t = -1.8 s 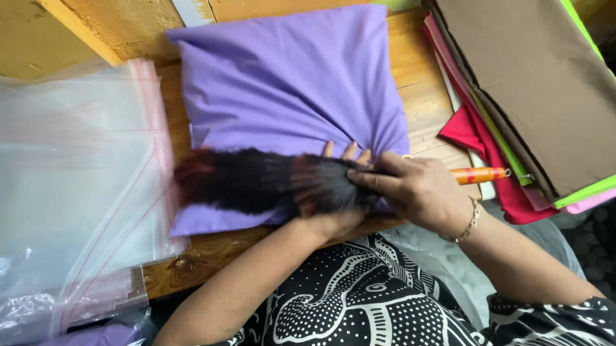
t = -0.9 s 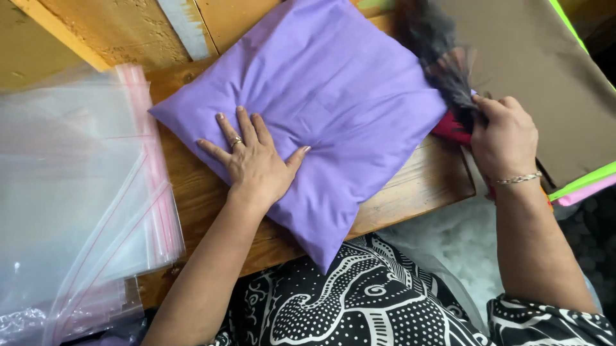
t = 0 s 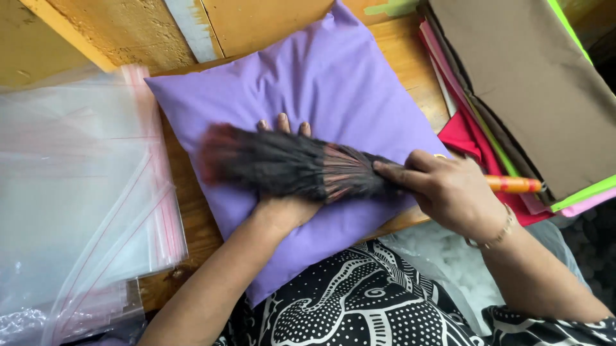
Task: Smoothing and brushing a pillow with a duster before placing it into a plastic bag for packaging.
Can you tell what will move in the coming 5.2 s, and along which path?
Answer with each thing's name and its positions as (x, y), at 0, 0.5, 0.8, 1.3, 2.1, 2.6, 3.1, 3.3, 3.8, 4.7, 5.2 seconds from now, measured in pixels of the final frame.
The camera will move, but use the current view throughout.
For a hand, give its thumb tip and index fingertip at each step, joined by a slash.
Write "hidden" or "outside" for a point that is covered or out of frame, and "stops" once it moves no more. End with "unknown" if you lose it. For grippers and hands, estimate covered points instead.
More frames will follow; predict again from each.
purple square pillow: (298, 154) (317, 159) (325, 166) (326, 165) (320, 159) (323, 159) (323, 158) (323, 153) (318, 157) (326, 149) (332, 150)
feather duster with orange handle: (346, 173) (351, 162) (461, 88) (436, 95) (307, 178) (326, 160) (428, 123) (372, 169) (324, 188) (452, 105) (454, 89)
left hand: (339, 165)/(309, 115) (352, 195)/(329, 177) (294, 145)/(281, 147) (285, 113)/(266, 82) (255, 121)/(217, 71) (269, 115)/(260, 95) (265, 103)/(237, 75) (261, 101)/(234, 76) (233, 121)/(202, 70) (262, 104)/(246, 73) (295, 123)/(269, 109)
right hand: (409, 181)/(378, 166) (415, 177)/(384, 153) (479, 127)/(472, 106) (463, 134)/(451, 114) (349, 208)/(333, 187) (381, 201)/(358, 175) (456, 182)/(452, 153) (416, 208)/(402, 182) (384, 226)/(360, 195) (479, 153)/(473, 132) (477, 138)/(474, 121)

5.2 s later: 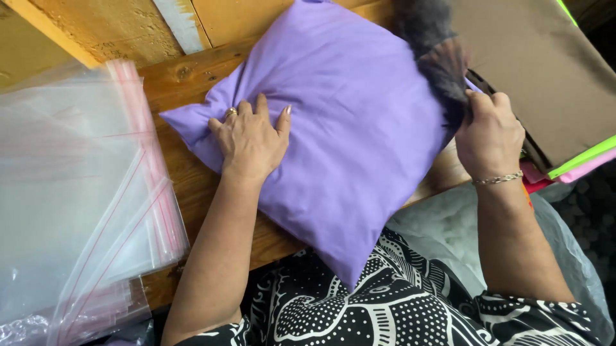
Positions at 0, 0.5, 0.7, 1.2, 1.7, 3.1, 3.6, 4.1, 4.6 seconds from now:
purple square pillow: (327, 135) (340, 157) (342, 139) (348, 157) (357, 157) (324, 150) (330, 152) (333, 156) (327, 163)
feather duster with orange handle: (445, 65) (386, 97) (341, 86) (332, 73) (460, 87) (432, 73) (432, 84) (353, 127) (328, 88)
left hand: (288, 109)/(260, 97) (280, 126)/(267, 121) (288, 145)/(276, 142) (303, 131)/(298, 139) (295, 126)/(271, 134) (306, 156)/(272, 114) (298, 163)/(261, 134) (248, 115)/(231, 105) (268, 144)/(235, 124)
right hand: (471, 113)/(467, 96) (408, 153)/(413, 116) (405, 105)/(389, 92) (367, 117)/(363, 91) (482, 129)/(486, 122) (460, 111)/(453, 94) (461, 127)/(457, 114) (399, 172)/(394, 146) (366, 128)/(360, 106)

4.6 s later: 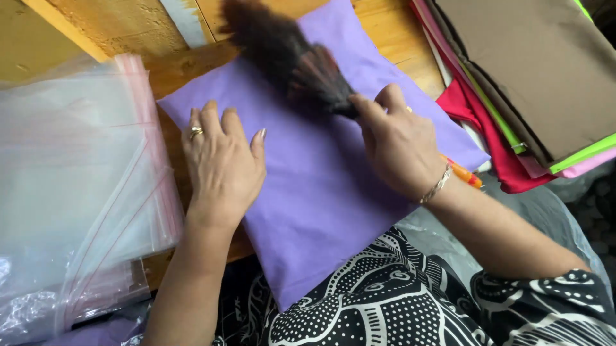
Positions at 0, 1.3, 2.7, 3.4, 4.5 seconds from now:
purple square pillow: (320, 154) (325, 148) (337, 148) (333, 154) (313, 157)
feather duster with orange handle: (320, 79) (354, 123) (331, 159) (421, 98) (418, 76)
left hand: (262, 134)/(231, 114) (308, 138)/(284, 114) (256, 144)/(253, 100) (252, 130)/(214, 88) (319, 148)/(288, 100)
right hand: (358, 119)/(352, 97) (412, 171)/(389, 149) (389, 198)/(362, 163) (434, 160)/(443, 128) (456, 110)/(441, 93)

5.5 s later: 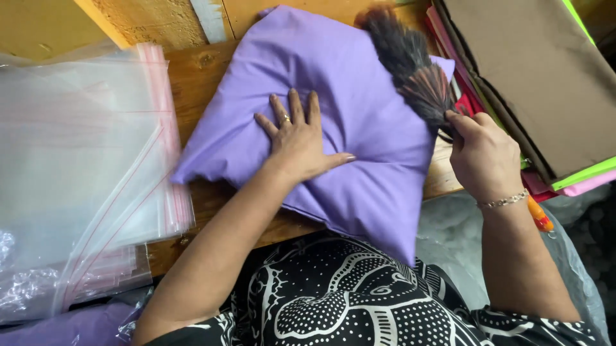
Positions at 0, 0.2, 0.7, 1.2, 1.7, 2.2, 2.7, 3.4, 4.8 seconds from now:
purple square pillow: (322, 130) (312, 132) (314, 124) (314, 130) (309, 135) (305, 135) (307, 133) (309, 136) (305, 164)
feather duster with orange handle: (430, 93) (458, 95) (456, 91) (384, 127) (405, 80) (337, 61) (411, 103) (453, 89) (421, 60)
left hand: (356, 156)/(310, 92) (279, 149)/(313, 127) (330, 168)/(340, 102) (327, 145)/(294, 93) (334, 152)/(286, 110) (314, 145)/(255, 111) (313, 139)/(277, 104) (316, 153)/(275, 123) (307, 116)/(290, 86)
right hand: (459, 134)/(449, 114) (495, 143)/(487, 122) (490, 136)/(482, 115) (428, 169)/(414, 148) (445, 120)/(433, 109) (381, 84)/(367, 76) (445, 143)/(444, 127) (454, 128)/(480, 95) (319, 123)/(323, 86)

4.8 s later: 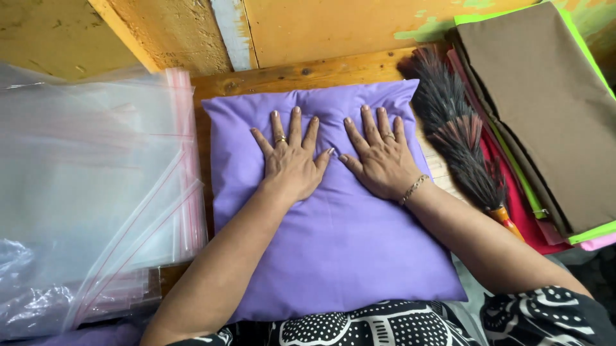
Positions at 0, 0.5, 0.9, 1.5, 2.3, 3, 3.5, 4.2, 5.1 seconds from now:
purple square pillow: (322, 197) (323, 192) (321, 187) (321, 188) (334, 150) (322, 136) (318, 140) stops
left hand: (329, 151)/(314, 119) (326, 139)/(313, 112) (314, 119)/(308, 92) (317, 124)/(309, 98) (275, 94)/(260, 69) (332, 161)/(314, 121) (351, 184)/(329, 141) (345, 157)/(319, 121) (279, 191)/(236, 166)
right hand: (340, 158)/(346, 122) (344, 143)/(344, 114) (321, 121)/(320, 91) (321, 129)/(323, 101) (391, 87)/(397, 60) (354, 198)/(362, 152) (391, 164)/(392, 134) (363, 161)/(367, 116) (405, 178)/(409, 148)

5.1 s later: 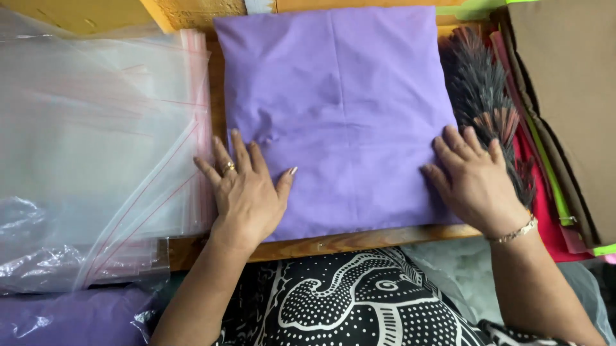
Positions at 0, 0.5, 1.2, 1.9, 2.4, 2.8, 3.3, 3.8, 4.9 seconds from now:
purple square pillow: (339, 123) (346, 124) (370, 166) (366, 171) (363, 173) (367, 172) (359, 160) (364, 161) (368, 164)
feather duster with orange handle: (496, 127) (497, 133) (397, 157) (380, 102) (341, 163) (348, 136) (518, 120) (457, 172) (362, 202)
left hand: (292, 172)/(249, 142) (382, 196)/(367, 145) (355, 206)/(307, 159) (352, 210)/(308, 163) (351, 217)/(296, 168) (351, 216)/(290, 171) (350, 206)/(299, 161) (350, 207)/(301, 162) (350, 211)/(309, 208)
right hand: (426, 170)/(434, 138) (507, 174)/(520, 175) (443, 172)/(431, 148) (430, 114)/(411, 95) (397, 168)/(376, 144) (401, 165)/(385, 135) (543, 153)/(539, 133) (485, 197)/(480, 175) (392, 194)/(371, 172)

